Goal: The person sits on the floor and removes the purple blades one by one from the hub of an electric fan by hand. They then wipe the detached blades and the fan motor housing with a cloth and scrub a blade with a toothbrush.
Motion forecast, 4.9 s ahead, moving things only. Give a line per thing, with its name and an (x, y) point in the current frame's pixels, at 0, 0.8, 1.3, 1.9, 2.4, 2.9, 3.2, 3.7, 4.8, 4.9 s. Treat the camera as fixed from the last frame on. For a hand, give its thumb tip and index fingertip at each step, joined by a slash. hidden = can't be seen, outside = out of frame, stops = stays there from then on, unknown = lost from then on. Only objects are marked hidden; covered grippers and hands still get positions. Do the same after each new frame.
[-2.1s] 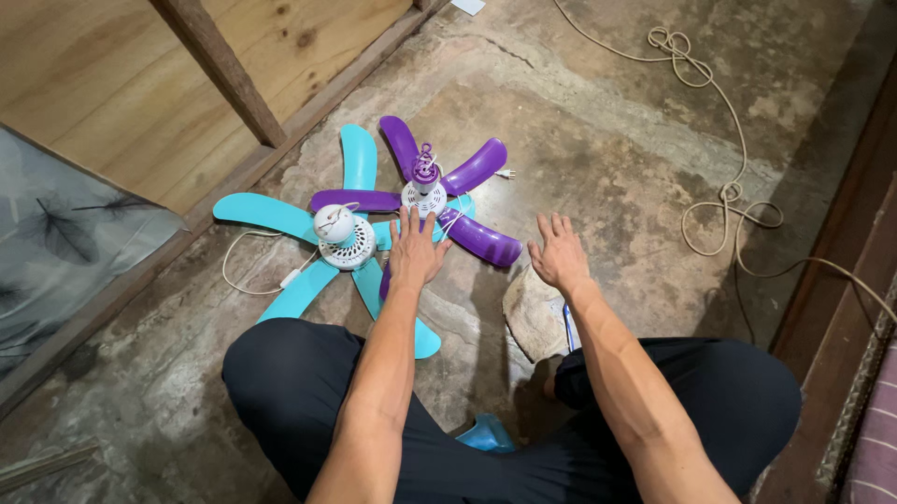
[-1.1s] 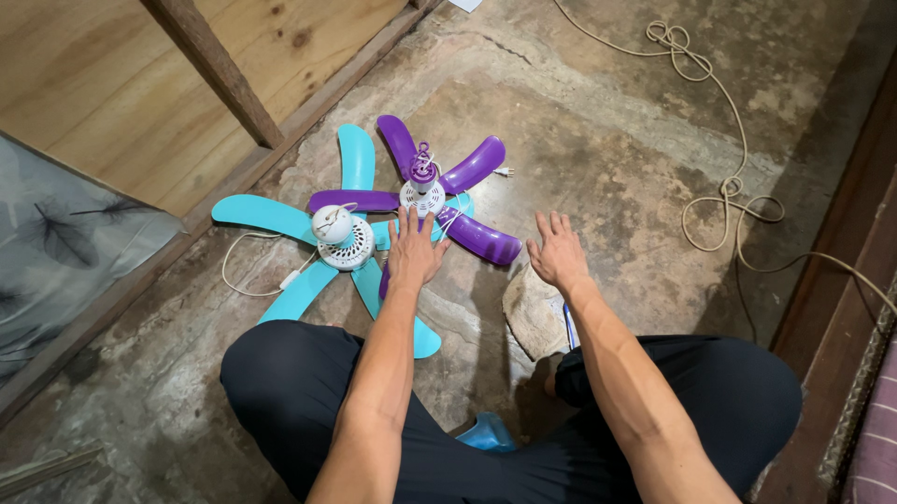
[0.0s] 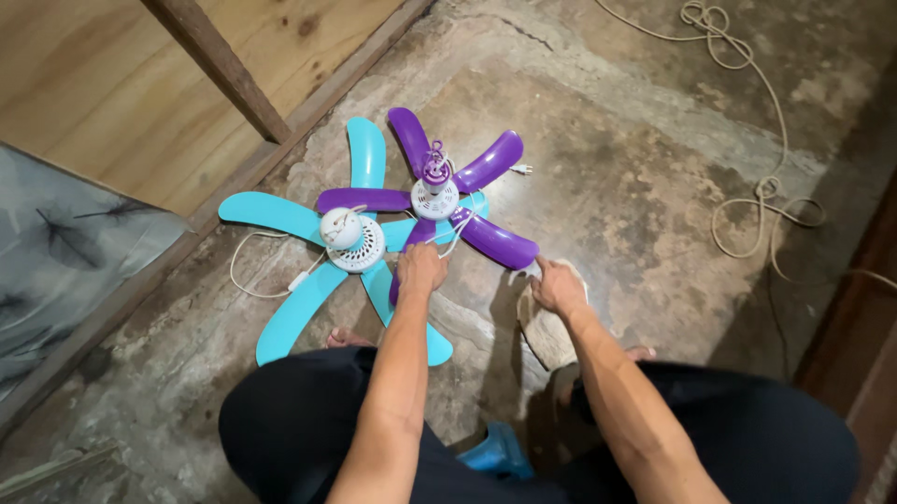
purple and white fan motor housing: (435, 189) (449, 168) (530, 103) (488, 165) (476, 175) (510, 194) (498, 188) (472, 173) (500, 172) (506, 174)
purple fan blade: (498, 242) (500, 233) (564, 197) (539, 253) (485, 290) (580, 310) (566, 300) (507, 285) (569, 272) (626, 268)
purple fan blade: (413, 245) (400, 241) (439, 193) (400, 253) (377, 241) (463, 261) (454, 256) (362, 265) (443, 255) (471, 318)
purple fan blade: (364, 200) (373, 160) (420, 56) (385, 133) (424, 125) (409, 174) (396, 174) (366, 128) (394, 180) (392, 206)
purple fan blade: (409, 140) (431, 107) (534, 30) (488, 85) (546, 112) (522, 105) (503, 103) (479, 88) (478, 98) (458, 111)
purple fan blade: (489, 161) (507, 141) (650, 70) (585, 142) (601, 202) (617, 190) (601, 184) (553, 183) (591, 155) (584, 142)
left hand: (449, 258)/(433, 254) (464, 175)/(449, 162) (551, 132)/(531, 99) (506, 173)/(478, 150) (475, 171)/(473, 154) (515, 197)/(518, 169) (501, 191)/(503, 164) (484, 183)/(483, 151) (525, 168)/(492, 145) (538, 166)/(500, 149)
right hand: (534, 280)/(540, 257) (533, 265)/(544, 242) (591, 209)/(599, 188) (582, 253)/(580, 244) (583, 260)/(586, 252) (545, 229)/(556, 210) (549, 245)/(541, 207) (546, 265)/(541, 264) (533, 274)/(561, 219) (520, 262)/(559, 207)

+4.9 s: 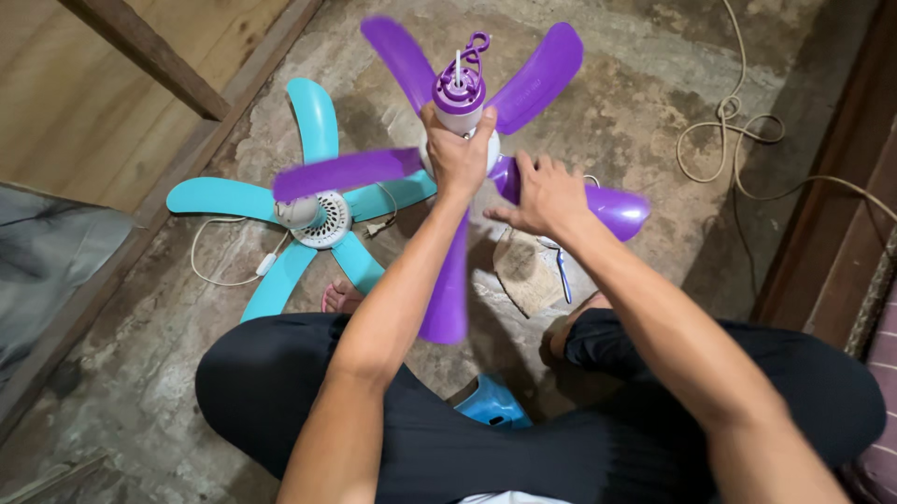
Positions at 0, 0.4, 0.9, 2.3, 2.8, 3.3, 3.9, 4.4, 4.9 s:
purple and white fan motor housing: (461, 123) (499, 135) (483, 163) (458, 150) (443, 133) (458, 153) (474, 154) (457, 145) (443, 146)
purple fan blade: (596, 206) (629, 197) (624, 215) (622, 204) (566, 210) (590, 142) (571, 143) stops
purple fan blade: (447, 280) (496, 277) (486, 295) (430, 272) (466, 260) (486, 263) (502, 256) (510, 247) (574, 249)
purple fan blade: (343, 174) (368, 203) (376, 227) (321, 181) (341, 210) (368, 229) (392, 219) (387, 235) (411, 247)
purple fan blade: (399, 59) (424, 88) (416, 102) (385, 55) (361, 74) (384, 116) (409, 111) (376, 114) (356, 165)
purple fan blade: (540, 77) (559, 78) (552, 86) (524, 70) (499, 53) (491, 84) (509, 88) (476, 56) (429, 56)
left hand: (494, 110)/(452, 97) (527, 194)/(464, 126) (507, 211)/(498, 168) (465, 195)/(446, 124) (473, 170)/(447, 109) (484, 183)/(450, 141) (499, 182)/(473, 140) (491, 170)/(455, 138) (494, 159)/(452, 148)
right hand: (490, 216)/(523, 152) (528, 185)/(538, 156) (518, 201)/(528, 177) (522, 195)/(520, 177) (544, 158)/(549, 141) (596, 152)/(598, 137) (566, 178)/(564, 172) (528, 183)/(520, 176) (487, 215)/(498, 170)

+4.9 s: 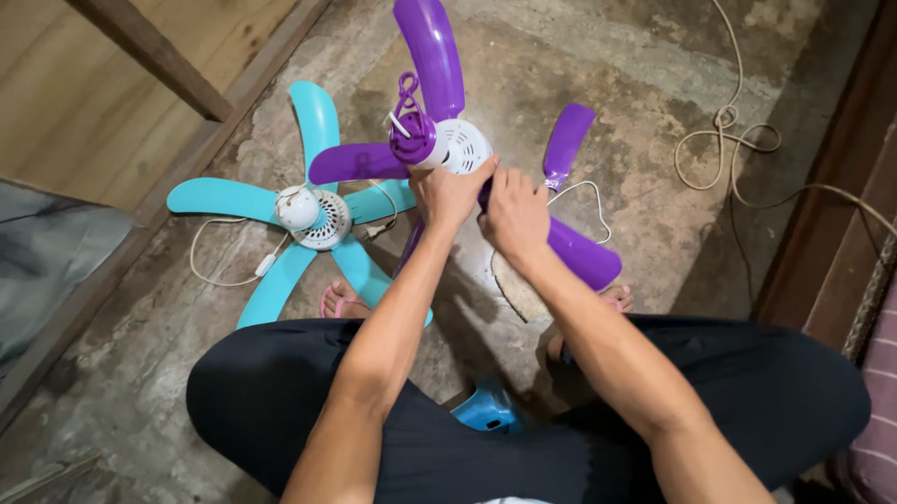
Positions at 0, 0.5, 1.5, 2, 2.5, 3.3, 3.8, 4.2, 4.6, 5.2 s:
purple and white fan motor housing: (444, 146) (468, 145) (470, 150) (467, 151) (467, 145) (474, 150) (481, 149) (478, 148) (471, 148) (468, 142)
purple fan blade: (572, 249) (605, 219) (604, 221) (605, 223) (599, 223) (604, 230) (606, 229) (611, 226) (610, 228) (557, 155)
purple fan blade: (411, 245) (449, 281) (444, 285) (443, 287) (440, 282) (445, 287) (447, 287) (454, 290) (442, 285) (460, 271)
purple fan blade: (357, 162) (338, 187) (340, 185) (340, 188) (331, 183) (342, 183) (339, 181) (339, 193) (334, 184) (345, 195)
purple fan blade: (432, 56) (401, 56) (408, 66) (401, 66) (400, 62) (411, 60) (416, 60) (404, 71) (403, 60) (397, 83)
left hand: (494, 159)/(453, 148) (499, 203)/(461, 114) (491, 194)/(469, 130) (487, 198)/(464, 135) (481, 193)/(457, 127) (489, 200)/(470, 139) (492, 199)/(461, 131) (492, 201)/(460, 141) (485, 194)/(456, 130) (485, 189)/(449, 151)
right hand: (486, 214)/(498, 170) (499, 202)/(512, 159) (496, 199)/(505, 164) (494, 202)/(500, 162) (487, 197)/(500, 158) (500, 192)/(512, 169) (503, 190)/(511, 173) (507, 196)/(500, 157) (500, 197)/(506, 159) (571, 155)/(572, 143)

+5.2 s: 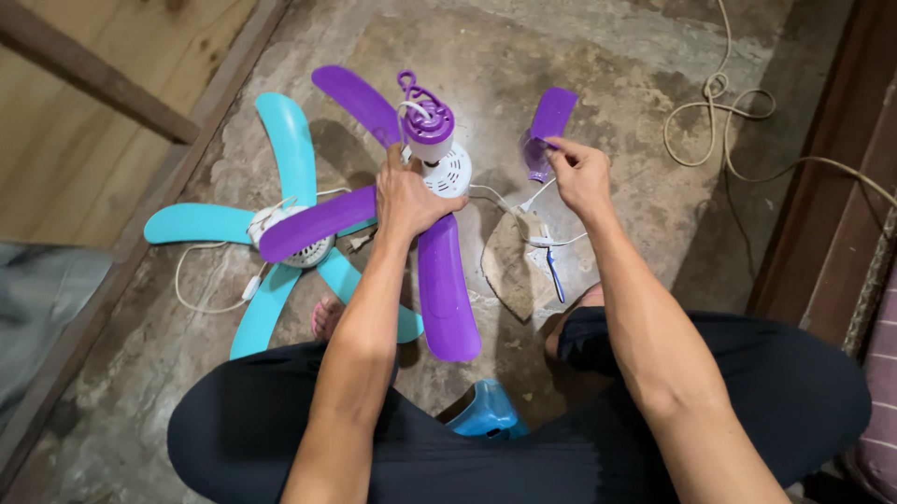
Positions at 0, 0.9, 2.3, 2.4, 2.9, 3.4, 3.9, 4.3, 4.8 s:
purple fan blade: (535, 154) (553, 132) (539, 151) stops
purple fan blade: (446, 287) (462, 268) (567, 246) (569, 247) (576, 249) (570, 242) (571, 256) stops
purple fan blade: (318, 224) (345, 213) (376, 278) (409, 301) (414, 305) (417, 304) (420, 307) (388, 273) (419, 264)
purple fan blade: (357, 102) (377, 102) (316, 166) (319, 180) (307, 185) (311, 197) (318, 198) (309, 192) (314, 185)
left hand: (463, 201)/(422, 164) (473, 191)/(437, 152) (471, 191)/(410, 141) (469, 222)/(421, 146) (472, 199)/(393, 134) (472, 186)/(380, 139) (475, 192)/(392, 146) (475, 192)/(390, 145) (471, 185)/(418, 141)
right hand: (550, 153)/(551, 140) (552, 174)/(548, 172) (467, 226)/(479, 177) (476, 230)/(484, 182) (473, 229)/(484, 181) (475, 229)/(497, 194) (457, 219)/(484, 194) (457, 221)/(479, 187) (458, 216)/(477, 185)

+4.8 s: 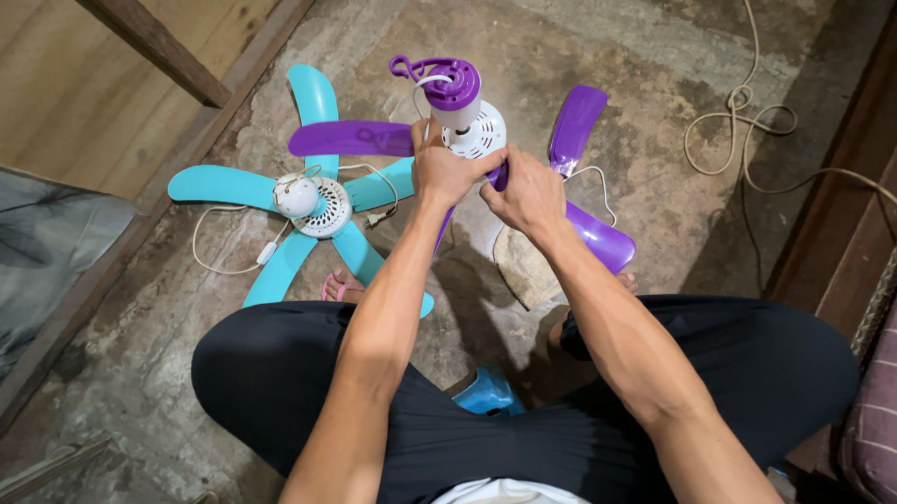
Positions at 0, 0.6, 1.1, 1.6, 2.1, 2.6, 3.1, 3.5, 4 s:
purple and white fan motor housing: (465, 119) (464, 115) (466, 113) (458, 103) (463, 117) (477, 122) (466, 128) (456, 119) (491, 112)
purple fan blade: (586, 232) (584, 228) (581, 231) (547, 222) (576, 107) (576, 120) (573, 124) (568, 114) (568, 114)
purple fan blade: (443, 228) (404, 223) (400, 229) (386, 227) (441, 225) (448, 224) (440, 243) (445, 259) (480, 244)
purple fan blade: (352, 139) (345, 134) (340, 127) (331, 117) (360, 142) (381, 129) (374, 140) (360, 157) (366, 162)
left hand: (502, 154)/(456, 106) (495, 150)/(442, 100) (499, 148)/(425, 89) (487, 140)/(422, 83) (492, 151)/(443, 115) (507, 149)/(469, 124) (497, 151)/(460, 126) (493, 142)/(440, 115) (470, 148)/(444, 121)
right hand: (485, 186)/(507, 157) (483, 183)/(500, 148) (480, 178)/(499, 148) (495, 169)/(522, 150) (583, 144)/(578, 125) (564, 167)/(573, 159) (564, 164)/(567, 156) (521, 151)/(513, 153) (508, 131)/(519, 154)

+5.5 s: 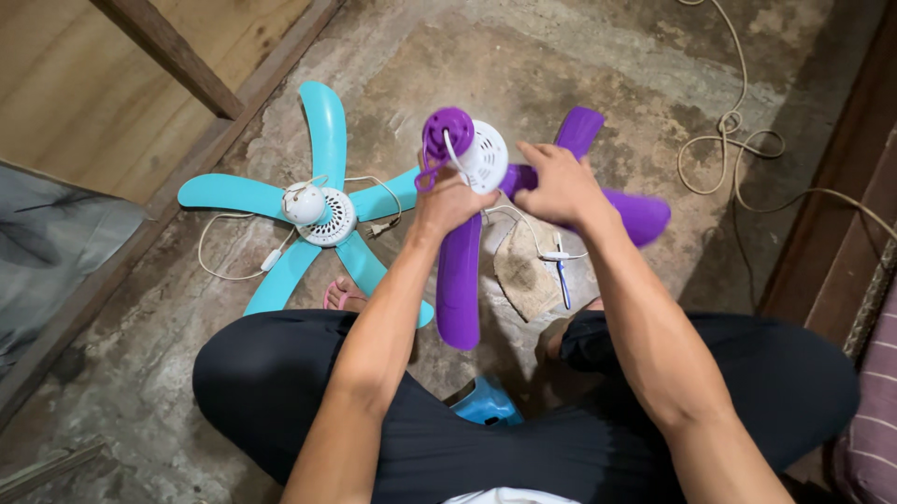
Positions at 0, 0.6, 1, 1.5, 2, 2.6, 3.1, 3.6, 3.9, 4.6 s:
purple and white fan motor housing: (468, 150) (483, 142) (478, 140) (411, 113) (446, 137) (503, 147) (492, 160) (486, 157) (469, 142) (472, 160)
purple fan blade: (617, 211) (619, 199) (615, 198) (635, 203) (559, 198) (597, 140) (584, 139) stops
purple fan blade: (458, 280) (477, 281) (476, 279) (435, 251) (460, 269) (502, 266) (507, 271) (510, 269) (522, 256) (573, 228)
left hand: (494, 195)/(489, 163) (508, 182)/(451, 118) (506, 185)/(459, 124) (454, 150)/(418, 112) (478, 178)/(454, 150) (528, 187)/(506, 154) (524, 190)/(486, 155) (519, 186)/(481, 159) (509, 166)/(462, 142) (495, 211)/(466, 149)
right hand: (522, 198)/(526, 144) (515, 189)/(523, 158) (509, 187)/(515, 154) (534, 172)/(538, 122) (546, 162)/(556, 147) (596, 180)/(607, 172) (578, 181)/(575, 177) (561, 171)/(554, 173) (514, 196)/(503, 188) (533, 206)/(512, 185)

